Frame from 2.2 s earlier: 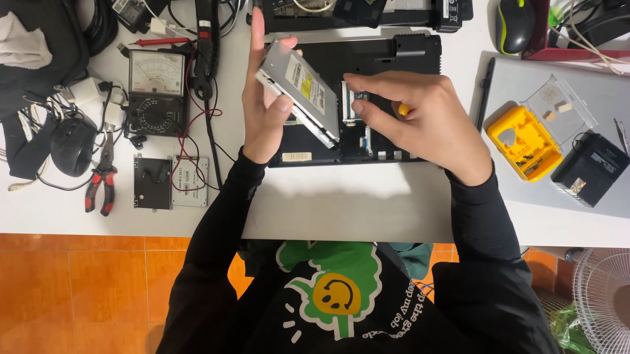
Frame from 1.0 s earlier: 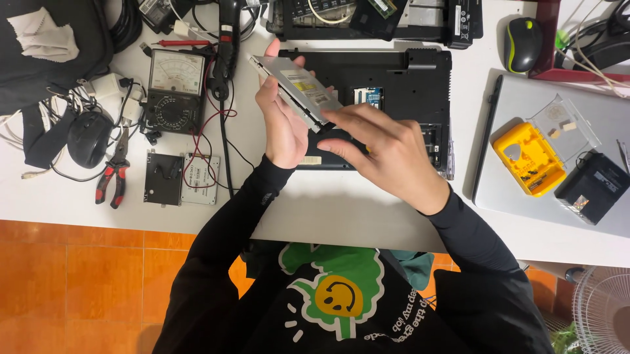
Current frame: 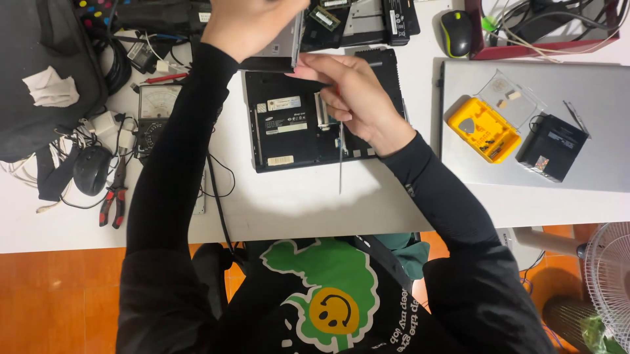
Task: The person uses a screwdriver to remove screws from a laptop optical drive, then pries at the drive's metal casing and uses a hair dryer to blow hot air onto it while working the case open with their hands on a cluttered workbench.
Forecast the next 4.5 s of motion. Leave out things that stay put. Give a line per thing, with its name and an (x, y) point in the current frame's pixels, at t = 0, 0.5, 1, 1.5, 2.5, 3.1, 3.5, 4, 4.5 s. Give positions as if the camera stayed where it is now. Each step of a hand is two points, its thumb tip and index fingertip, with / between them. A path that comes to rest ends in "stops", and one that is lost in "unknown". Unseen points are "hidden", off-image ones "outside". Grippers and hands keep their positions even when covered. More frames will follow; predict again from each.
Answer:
slim laptop optical drive: (276, 37) (299, 44) (299, 47) (297, 47) (296, 49) (285, 47) (254, 76) (240, 87) (255, 95)
silver metal drive cover: hidden hidden hidden hidden hidden hidden (257, 71) (243, 85) (257, 91)
red and yellow screwdriver: (342, 140) (324, 147) (323, 138) (322, 137) (325, 136) (345, 142) (510, 144) (539, 138) (543, 158)
left hand: outside/(292, 4) (323, 33)/outside (323, 42)/(306, 4) (323, 43)/(302, 1) (324, 45)/(297, 7) (300, 19)/(295, 11) (227, 56)/(257, 34) (199, 82)/(240, 45) (214, 83)/(254, 52)
right hand: (313, 59)/(297, 64) (315, 88)/(303, 78) (313, 90)/(307, 79) (317, 87)/(310, 75) (318, 90)/(313, 79) (343, 90)/(337, 72) (523, 110)/(531, 97) (540, 114)/(545, 98) (530, 106)/(531, 93)

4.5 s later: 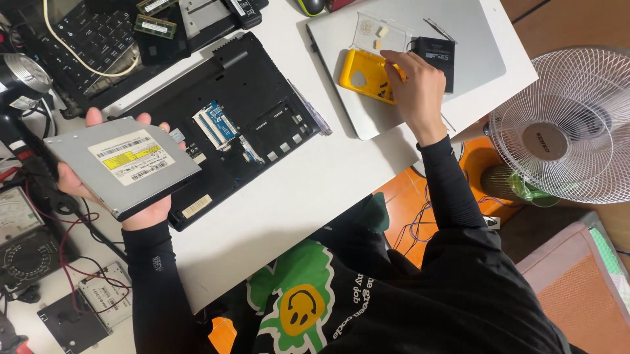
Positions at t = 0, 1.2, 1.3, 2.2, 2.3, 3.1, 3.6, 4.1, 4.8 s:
slim laptop optical drive: (123, 165) (136, 171) (137, 169) (166, 175) (173, 173) (176, 171) (181, 170) (175, 173) (181, 165)
silver metal drive cover: (124, 160) (136, 169) (137, 166) (169, 172) (174, 170) (179, 164) (183, 167) (179, 170) (186, 159)
red and yellow screwdriver: (425, 94) (384, 76) (376, 76) (334, 110) stops
left hand: (58, 179)/(96, 120) (66, 179)/(107, 125) (67, 176)/(108, 123) (109, 164)/(149, 119) (125, 157)/(160, 114) (141, 181)/(173, 113) (175, 172)/(170, 115) (166, 172)/(171, 117) (210, 201)/(169, 136)
right hand: (389, 64)/(384, 53) (341, 119)/(346, 102) (343, 114)/(345, 101) (221, 212)/(192, 130) (209, 225)/(161, 138) (207, 206)/(156, 133) (204, 221)/(158, 116) (198, 222)/(154, 123) (196, 204)/(162, 114)

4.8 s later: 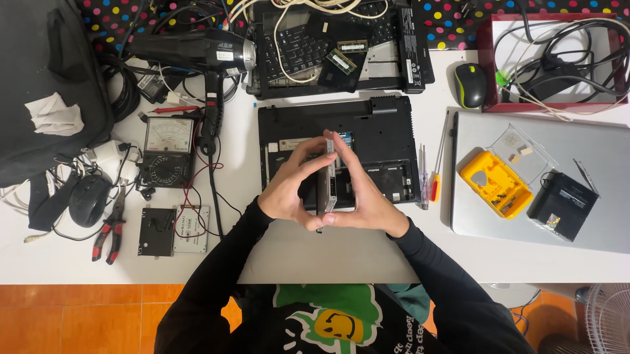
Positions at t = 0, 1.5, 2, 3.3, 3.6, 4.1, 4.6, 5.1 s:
slim laptop optical drive: (327, 182) (313, 173) (301, 166) (257, 143) (251, 132) (250, 124) (236, 123) (204, 119)
silver metal drive cover: (333, 180) (344, 168) (351, 163) (350, 133) (381, 101) (396, 67) stops
left hand: (326, 220)/(334, 157) (309, 193)/(312, 123) (280, 172)/(304, 119) (211, 134)/(262, 104) (210, 127)/(250, 98) (206, 119)/(251, 91) (186, 123)/(248, 97) (152, 126)/(215, 85)
right hand: (321, 221)/(337, 135) (356, 180)/(339, 128) (378, 155)/(340, 129) (382, 128)/(368, 142) (411, 113)/(402, 126) (417, 97)/(403, 89) (443, 91)/(438, 79) (446, 113)/(441, 94)

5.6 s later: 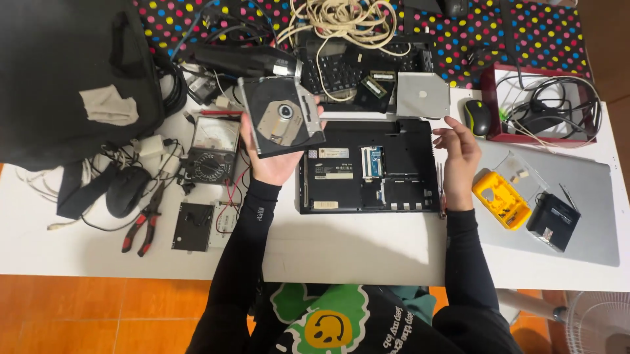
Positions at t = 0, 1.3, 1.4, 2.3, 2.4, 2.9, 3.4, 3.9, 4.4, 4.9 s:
slim laptop optical drive: (282, 114) (337, 148) (339, 149) (340, 153) (340, 151) (340, 155) (339, 151) (338, 143) (338, 147) (342, 147)
left hand: (241, 113)/(295, 90) (310, 134)/(348, 132) (314, 135)/(350, 133) (313, 133)/(355, 135) (311, 131)/(355, 133) (316, 138)/(349, 138) (313, 131)/(349, 136) (310, 125)/(352, 128) (312, 130)/(351, 131) (320, 135)/(352, 138)
right hand: (450, 132)/(445, 119) (363, 175)/(357, 152) (358, 176)/(352, 155) (365, 173)/(361, 151) (364, 175)/(358, 154) (361, 166)/(355, 146) (357, 167)/(348, 149) (360, 167)/(352, 149) (362, 163)/(357, 144) (346, 183)/(335, 166)

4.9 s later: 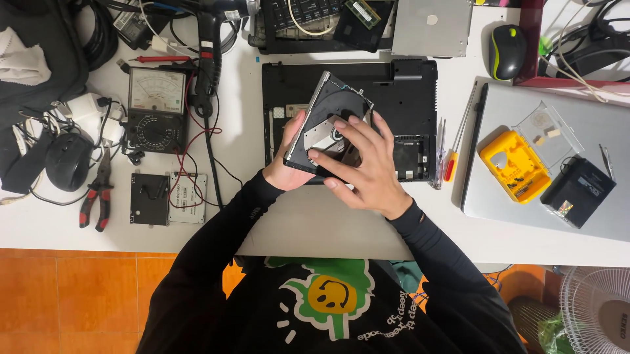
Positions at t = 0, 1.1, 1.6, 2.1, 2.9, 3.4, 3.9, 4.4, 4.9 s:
left hand: (298, 110)/(341, 113) (289, 105)/(334, 108) (287, 106)/(331, 108) (285, 117)/(327, 109) (284, 114)/(330, 105) (282, 114)/(331, 107) (284, 112)/(333, 106) (278, 106)/(335, 101) (280, 104)/(334, 96)
right hand: (326, 179)/(314, 157) (323, 171)/(313, 150) (326, 169)/(318, 147) (331, 169)/(324, 144) (331, 173)/(323, 146) (328, 178)/(319, 152) (332, 171)/(321, 152) (340, 167)/(334, 136) (342, 168)/(334, 136)

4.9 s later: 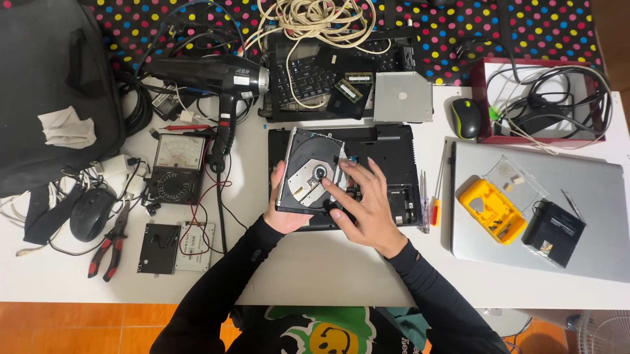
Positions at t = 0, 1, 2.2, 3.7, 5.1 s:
slim laptop optical drive: (312, 172) (207, 125) (164, 128) hidden (290, 168)
black hair dryer: (218, 77) (218, 77) (267, 19) (260, 130) (410, 181)
left hand: (280, 160)/(323, 154) (152, 133)/(221, 87) (121, 142)/(164, 94) (261, 121)/(286, 109) (263, 168)/(308, 148)
right hand: (332, 209)/(324, 182) (330, 155)/(331, 131) (256, 67)/(280, 50) (278, 175)/(291, 155) (394, 211)/(414, 191)

